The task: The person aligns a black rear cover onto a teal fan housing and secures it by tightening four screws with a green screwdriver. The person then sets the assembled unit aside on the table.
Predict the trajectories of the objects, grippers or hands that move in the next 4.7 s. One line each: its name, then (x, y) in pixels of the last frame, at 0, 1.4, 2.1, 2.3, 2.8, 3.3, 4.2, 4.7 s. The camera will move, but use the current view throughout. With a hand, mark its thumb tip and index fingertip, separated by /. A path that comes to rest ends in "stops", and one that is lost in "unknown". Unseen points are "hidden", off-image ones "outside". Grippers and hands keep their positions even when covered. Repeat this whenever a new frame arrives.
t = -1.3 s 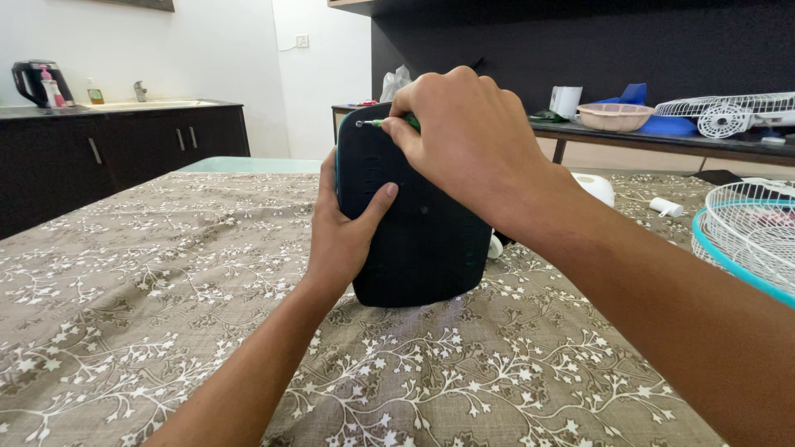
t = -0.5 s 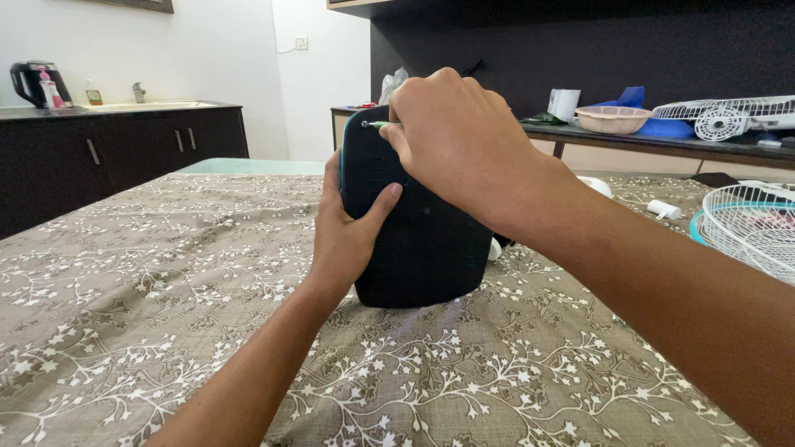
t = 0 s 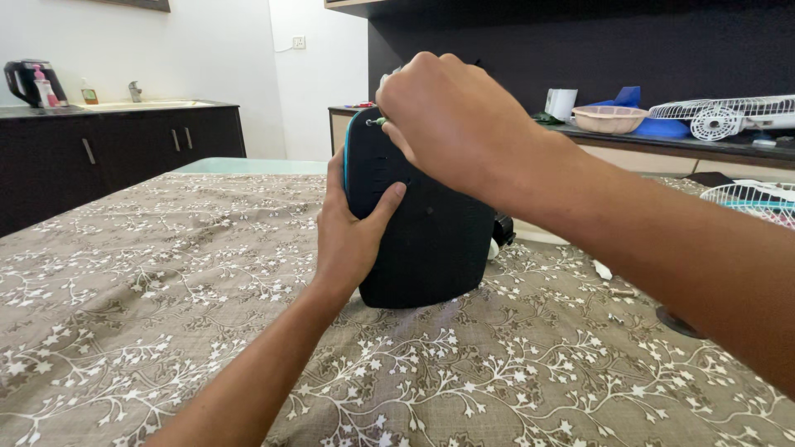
black and teal fan base: (422, 209) (421, 211) (400, 207) (400, 207) (403, 207) (403, 207) (403, 206) (411, 205)
green screwdriver: (383, 122) (377, 124) (555, 209) (581, 236) (634, 280) (629, 280) (626, 268) (556, 216)
small silver screw: (369, 122) (369, 124) (330, 133) (331, 133) (333, 132) (332, 133) (333, 133) (347, 127)
left hand: (401, 190)/(354, 143) (402, 192)/(353, 139) (372, 197)/(349, 178) (372, 193)/(349, 177) (374, 199)/(350, 180) (374, 198)/(350, 182) (378, 306)/(364, 240) (391, 287)/(367, 255)
right hand: (390, 128)/(406, 116) (392, 119)/(408, 109) (528, 221)/(542, 221) (558, 254)/(570, 254) (616, 321)/(635, 317) (628, 326)/(627, 313) (635, 311)/(633, 303) (530, 231)/(525, 222)

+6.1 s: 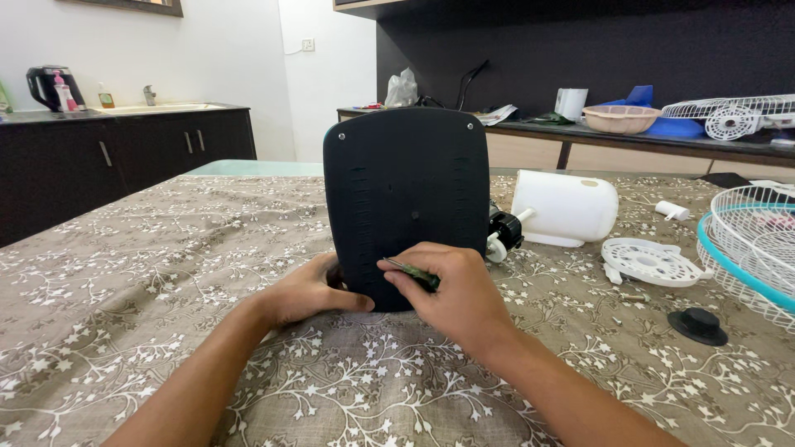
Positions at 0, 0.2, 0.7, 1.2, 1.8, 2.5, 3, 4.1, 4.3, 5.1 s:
green screwdriver: (414, 272) (412, 272) (399, 288) (385, 292) (381, 296) (384, 284) (418, 286) (390, 306) stops
left hand: (368, 309)/(371, 276) (363, 310)/(368, 274) (358, 310)/(359, 277) (355, 309)/(362, 285) (354, 310)/(363, 285) (349, 309)/(367, 281) (361, 300)/(369, 268) (361, 301)/(365, 248) stops
right hand: (389, 278)/(383, 264) (392, 281)/(388, 268) (383, 308)/(381, 297) (370, 309)/(369, 299) (369, 309)/(367, 302) (365, 309)/(378, 311) (391, 325)/(422, 319) (386, 311)/(396, 302) (383, 312)/(393, 300) (394, 310)/(388, 302)

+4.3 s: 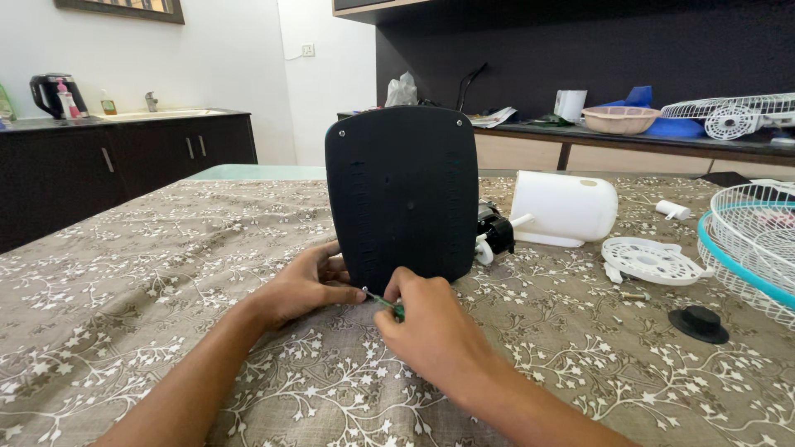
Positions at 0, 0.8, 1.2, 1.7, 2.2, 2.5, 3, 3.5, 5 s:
green screwdriver: (389, 305) (386, 301) (388, 295) hidden hidden hidden hidden hidden (372, 296)
right hand: (382, 312)/(392, 300) (393, 310)/(387, 302) (393, 304)/(383, 292) (402, 317)/(384, 306) (369, 302)/(388, 317) (386, 320)/(390, 297) (375, 307)/(388, 309) (379, 310)/(387, 309) (394, 311)/(394, 307)

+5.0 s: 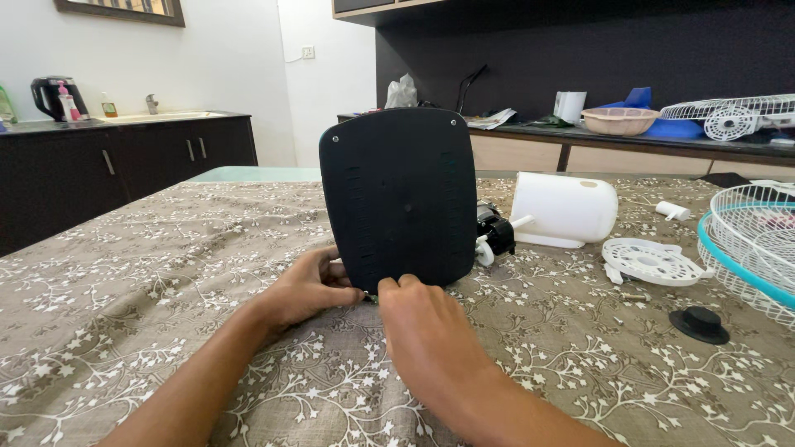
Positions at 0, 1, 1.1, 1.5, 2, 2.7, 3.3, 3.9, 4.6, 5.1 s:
left hand: (360, 298)/(366, 258) (357, 296)/(364, 262) (355, 297)/(363, 267) (356, 297)/(363, 267) (357, 302)/(370, 271) (358, 301)/(368, 275) (362, 300)/(372, 274) (359, 295)/(369, 274) stops
right hand: (396, 313)/(396, 310) (378, 308)/(392, 307) (372, 309)/(394, 315) (369, 302)/(396, 318) (371, 312)/(389, 316) (378, 315)/(391, 313) (387, 328)/(389, 302) (370, 316)/(390, 330) (399, 300)/(409, 298) (390, 312)/(404, 317)

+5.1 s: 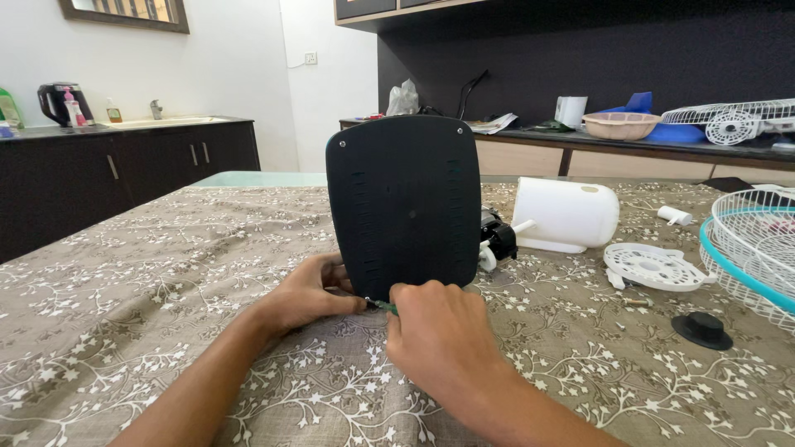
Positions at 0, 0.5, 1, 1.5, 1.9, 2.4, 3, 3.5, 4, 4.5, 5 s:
green screwdriver: (386, 307) (383, 305) (383, 305) (382, 308) hidden hidden hidden (392, 307) (552, 239) (600, 281) (585, 286)
small silver screw: (343, 143) (343, 142) (342, 143) (340, 144) (365, 134) (358, 136) (349, 139) (347, 138) (345, 142) stops
left hand: (361, 310)/(367, 273) (368, 284)/(369, 272) (368, 284)/(371, 272) (368, 283)/(371, 272) (369, 277)/(371, 260) (373, 278)/(371, 254) (374, 281)/(370, 262) (372, 280)/(364, 258) (374, 281)/(362, 260) (376, 302)/(363, 256) (375, 309)/(364, 265)
right hand: (391, 317)/(405, 321) (392, 316)/(402, 323) (391, 319)/(404, 329) (391, 322)/(404, 331) (399, 331)/(383, 298) (380, 314)/(395, 303) (384, 319)/(394, 316) (394, 313)/(402, 324) (546, 270)/(560, 279) (614, 328)/(604, 313) (615, 330)/(608, 325)

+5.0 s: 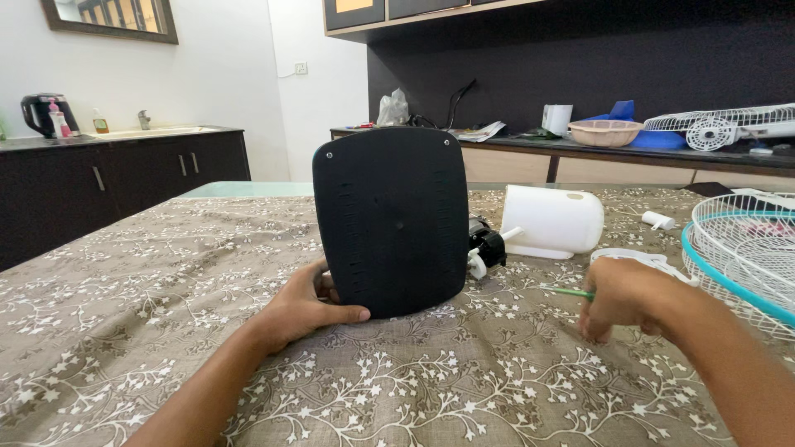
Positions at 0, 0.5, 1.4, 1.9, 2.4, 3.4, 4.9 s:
green screwdriver: (571, 292) (499, 245) (495, 260) (490, 264) (484, 267) (484, 266) (482, 295)
left hand: (365, 319)/(354, 275) (366, 317)/(357, 272) (366, 317)/(356, 270) (365, 318)/(357, 275) (366, 316)/(356, 278) (366, 315)/(358, 279) (379, 284)/(357, 285)
right hand: (601, 335)/(595, 330) (470, 276)/(467, 276) (468, 289)/(467, 287) (460, 286)/(460, 283) (458, 292)/(461, 284) (459, 288)/(469, 271) (485, 303)/(491, 300)

